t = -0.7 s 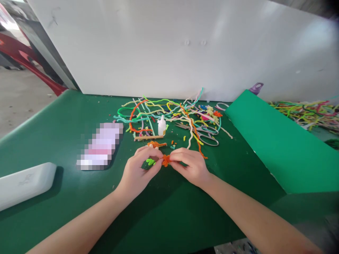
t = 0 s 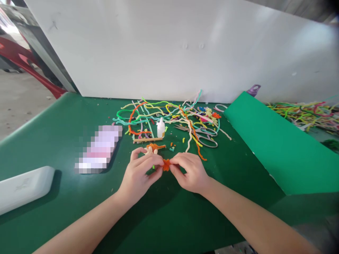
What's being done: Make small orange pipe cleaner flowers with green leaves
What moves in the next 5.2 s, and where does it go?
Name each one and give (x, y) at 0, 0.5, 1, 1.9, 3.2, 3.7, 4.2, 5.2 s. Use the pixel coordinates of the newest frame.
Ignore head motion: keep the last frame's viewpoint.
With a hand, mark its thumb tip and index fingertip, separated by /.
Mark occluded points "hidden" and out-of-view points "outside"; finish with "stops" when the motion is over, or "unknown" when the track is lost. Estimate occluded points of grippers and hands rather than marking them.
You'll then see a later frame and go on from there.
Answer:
small orange pipe cleaner flower: (166, 165) (165, 164) (167, 157) (166, 161) (165, 164) (167, 157) (166, 158) (166, 162)
left hand: (159, 164)/(162, 166) (158, 161)/(162, 162) (162, 165)/(162, 162) (159, 163)/(161, 162) (156, 162)/(161, 164) (159, 161)/(159, 158) (159, 161)/(161, 161) (160, 162)/(162, 162)
right hand: (172, 166)/(170, 168) (173, 162)/(168, 161) (173, 159)/(171, 159) (169, 165)/(169, 166) (170, 163)/(165, 162) (174, 159)/(171, 160) (174, 162)/(170, 158) (170, 163)/(167, 161)

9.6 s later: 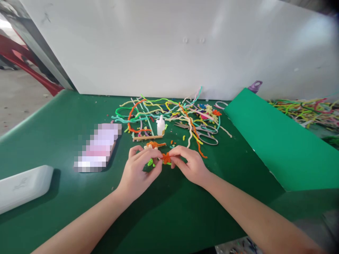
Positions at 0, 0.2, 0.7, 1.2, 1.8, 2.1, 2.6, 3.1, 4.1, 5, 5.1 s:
left hand: (157, 160)/(162, 159) (157, 157)/(162, 154) (161, 160)/(164, 161) (159, 159)/(162, 158) (161, 162)/(164, 164) (159, 160)/(161, 161) (160, 160)/(162, 156) (159, 161)/(162, 162) (157, 159)/(161, 162) (161, 164)/(160, 155) (163, 164)/(161, 153)

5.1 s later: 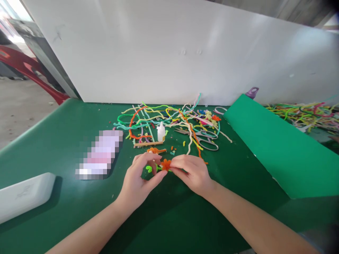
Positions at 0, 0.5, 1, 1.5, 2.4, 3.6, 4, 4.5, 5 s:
left hand: (162, 171)/(161, 160) (165, 170)/(165, 165) (165, 169)/(164, 166) (161, 164)/(163, 158) (163, 169)/(163, 169) (159, 168)/(161, 164) (160, 169)/(164, 168) stops

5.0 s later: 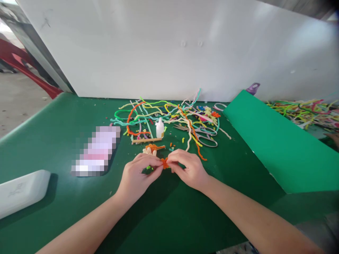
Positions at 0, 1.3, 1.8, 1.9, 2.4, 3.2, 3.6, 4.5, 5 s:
left hand: (161, 165)/(163, 167) (158, 164)/(161, 162) (158, 163)/(161, 162) (158, 163)/(161, 163) (162, 165)/(158, 161) (161, 166)/(164, 158) stops
right hand: (171, 163)/(167, 165) (170, 164)/(167, 164) (170, 163)/(168, 160) (169, 162)/(167, 157) (168, 165)/(168, 157) (167, 168)/(165, 159) (169, 164)/(165, 162) stops

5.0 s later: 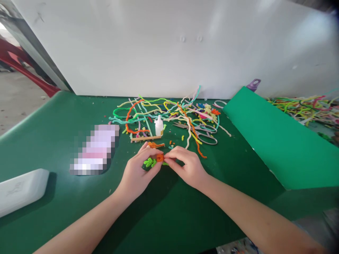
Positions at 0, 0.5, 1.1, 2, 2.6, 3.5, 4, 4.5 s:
small orange pipe cleaner flower: (160, 158) (160, 158) (161, 158) (155, 150) (156, 150) (151, 146) (152, 146) (155, 148)
scissors with grey-white handles: (195, 131) (195, 131) (195, 131) (196, 130) (202, 125) (221, 112) (198, 126) (206, 131)
left hand: (159, 161)/(162, 155) (160, 160)/(163, 154) (161, 161)/(164, 155) (155, 154)/(156, 148) (156, 154)/(157, 148) (151, 149)/(150, 144) (151, 148)/(152, 145) (154, 150)/(156, 146)
right hand: (168, 161)/(163, 161) (168, 159)/(164, 161) (168, 160)/(165, 162) (205, 134)/(202, 127) (216, 131)/(213, 123) (207, 125)/(212, 120) (191, 138)/(189, 130) (194, 143)/(192, 129)

